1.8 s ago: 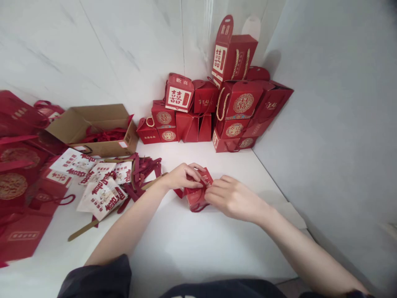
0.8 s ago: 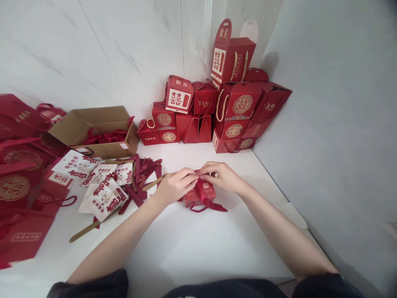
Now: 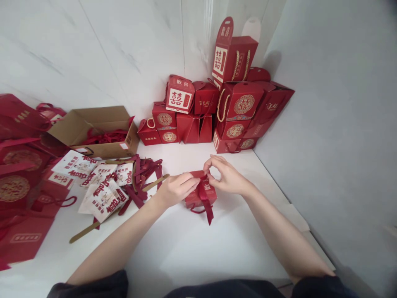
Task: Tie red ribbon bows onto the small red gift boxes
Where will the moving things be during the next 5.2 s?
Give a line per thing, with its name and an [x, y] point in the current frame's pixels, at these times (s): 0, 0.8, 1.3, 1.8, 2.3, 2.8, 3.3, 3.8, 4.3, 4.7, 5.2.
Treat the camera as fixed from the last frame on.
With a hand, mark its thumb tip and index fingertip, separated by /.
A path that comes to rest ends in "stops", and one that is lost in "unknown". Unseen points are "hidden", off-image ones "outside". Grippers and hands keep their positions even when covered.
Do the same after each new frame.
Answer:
small red gift box: [200, 190] [200, 190] [200, 189] [200, 189] [198, 190] [198, 190] [200, 193] [199, 194] [201, 178] stops
red satin ribbon: [203, 184] [209, 175] [209, 180] [203, 180] [199, 182] [199, 184] [198, 187] [200, 182] [202, 174] [199, 172] [198, 173]
left hand: [194, 184]/[198, 182] [193, 184]/[197, 182] [193, 185]/[200, 182] [193, 183]/[190, 179] [186, 185]/[179, 186] [184, 192]/[175, 194] [179, 196]/[182, 199] [201, 181]/[203, 189] [188, 181]/[185, 187] [184, 165]/[181, 166] [186, 180]/[182, 184]
right hand: [210, 178]/[205, 175] [232, 165]/[222, 159] [211, 173]/[215, 187] [212, 181]/[216, 190] [218, 183]/[221, 192] [215, 183]/[217, 192] [214, 183]/[218, 191] [214, 183]/[217, 189] [219, 171]/[221, 182] [212, 168]/[215, 176] [211, 172]/[215, 178]

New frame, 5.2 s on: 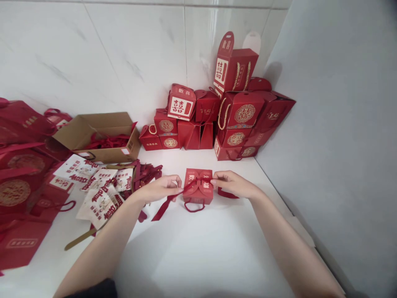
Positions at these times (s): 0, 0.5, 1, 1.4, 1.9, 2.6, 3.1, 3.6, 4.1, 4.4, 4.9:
small red gift box: [198, 187] [198, 197] stops
red satin ribbon: [198, 181] [198, 189] [200, 187] [201, 185] [198, 187] [196, 185] [197, 185] [196, 188] [197, 187] [199, 187] [201, 189]
left hand: [186, 188]/[181, 192] [177, 202]/[175, 205] [196, 188]/[197, 192] [200, 190]/[200, 186] [199, 195]/[202, 187] [199, 190]/[195, 187] [196, 186]/[192, 186] [197, 185]/[194, 186] [196, 190]/[197, 185] [193, 189]/[200, 186] [195, 188]/[197, 190]
right hand: [211, 181]/[216, 188] [213, 184]/[217, 191] [211, 184]/[216, 191] [214, 185]/[216, 191] [204, 191]/[196, 188] [201, 182]/[201, 184] [200, 187]/[199, 186] [205, 190]/[198, 194] [201, 189]/[201, 187] [202, 189]/[203, 187] [202, 185]/[198, 185]

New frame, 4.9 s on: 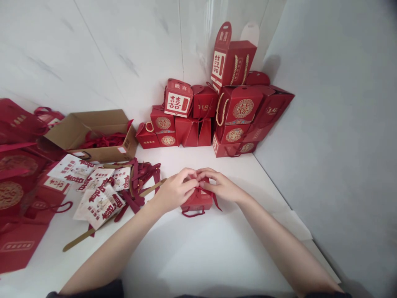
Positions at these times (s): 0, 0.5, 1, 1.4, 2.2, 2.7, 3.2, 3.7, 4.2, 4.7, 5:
left hand: [193, 186]/[196, 188] [192, 187]/[193, 190] [192, 186]/[188, 185] [186, 177]/[184, 182] [186, 189]/[181, 193] [181, 194]/[186, 193] [179, 192]/[187, 195] [182, 188]/[186, 189] [189, 194]/[183, 196] [187, 185]/[178, 192] [184, 182]/[176, 191]
right hand: [201, 183]/[197, 183] [205, 185]/[205, 187] [200, 186]/[202, 188] [201, 186]/[204, 187] [212, 184]/[215, 187] [208, 186]/[208, 184] [209, 188]/[209, 188] [206, 188]/[211, 193] [205, 186]/[210, 192] [206, 184]/[212, 192] [208, 183]/[213, 189]

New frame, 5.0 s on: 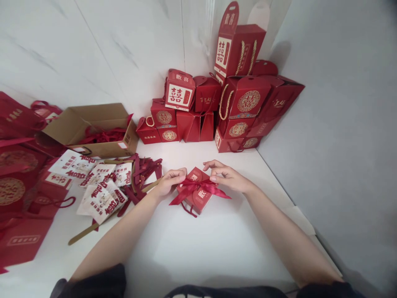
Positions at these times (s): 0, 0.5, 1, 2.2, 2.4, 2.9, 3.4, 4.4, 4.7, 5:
small red gift box: [196, 190] [197, 191] [196, 191] [198, 194] [199, 194] [201, 196] [201, 189] [201, 197] stops
red satin ribbon: [197, 185] [200, 184] [197, 185] [200, 190] [201, 189] [204, 191] stops
left hand: [186, 177]/[178, 187] [191, 185]/[181, 192] [192, 177]/[180, 188] [194, 199]/[178, 194] [195, 198]/[180, 194] [199, 190]/[177, 187] [198, 189]/[180, 190] [202, 189]/[181, 190] [201, 190]/[180, 187] [201, 192]/[180, 189]
right hand: [212, 178]/[216, 185] [215, 184]/[223, 194] [213, 186]/[220, 199] [209, 181]/[216, 188] [209, 178]/[212, 187] [206, 174]/[211, 183] [181, 225]/[184, 216] [227, 190]/[225, 181] [230, 196]/[232, 191] [228, 203]/[229, 204]

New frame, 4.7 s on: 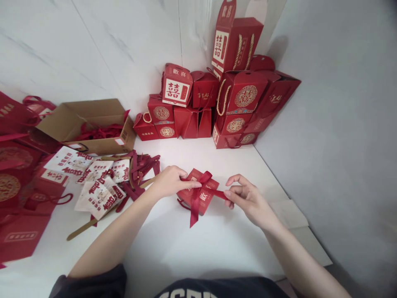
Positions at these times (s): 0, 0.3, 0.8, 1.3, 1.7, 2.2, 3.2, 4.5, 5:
left hand: [198, 185]/[177, 182] [198, 187]/[177, 184] [196, 191]/[181, 190] [195, 197]/[175, 188] [192, 182]/[175, 185] [194, 180]/[176, 182] [197, 183]/[179, 184] [199, 182]/[180, 183] [200, 181]/[182, 185]
right hand: [226, 189]/[228, 186] [224, 197]/[225, 198] [205, 170]/[200, 171] [204, 177]/[212, 182] [215, 192]/[216, 184] [226, 197]/[217, 197] [211, 187]/[211, 191] [217, 198]/[225, 211] [224, 207]/[223, 215]

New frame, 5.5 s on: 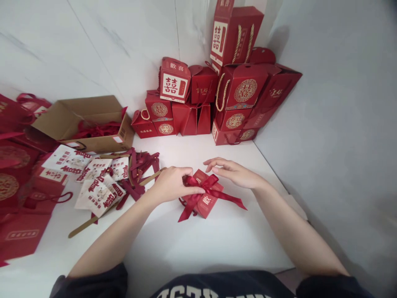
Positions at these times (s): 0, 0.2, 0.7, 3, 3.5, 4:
white card with red lettering: [100, 196] [100, 196] [100, 196] [100, 196] [106, 198] [58, 178]
left hand: [203, 191]/[185, 185] [202, 197]/[185, 185] [194, 194]/[183, 182] unknown
right hand: [213, 169]/[209, 174] [207, 181]/[213, 185] [211, 172]/[203, 180] [212, 174]/[212, 178] stops

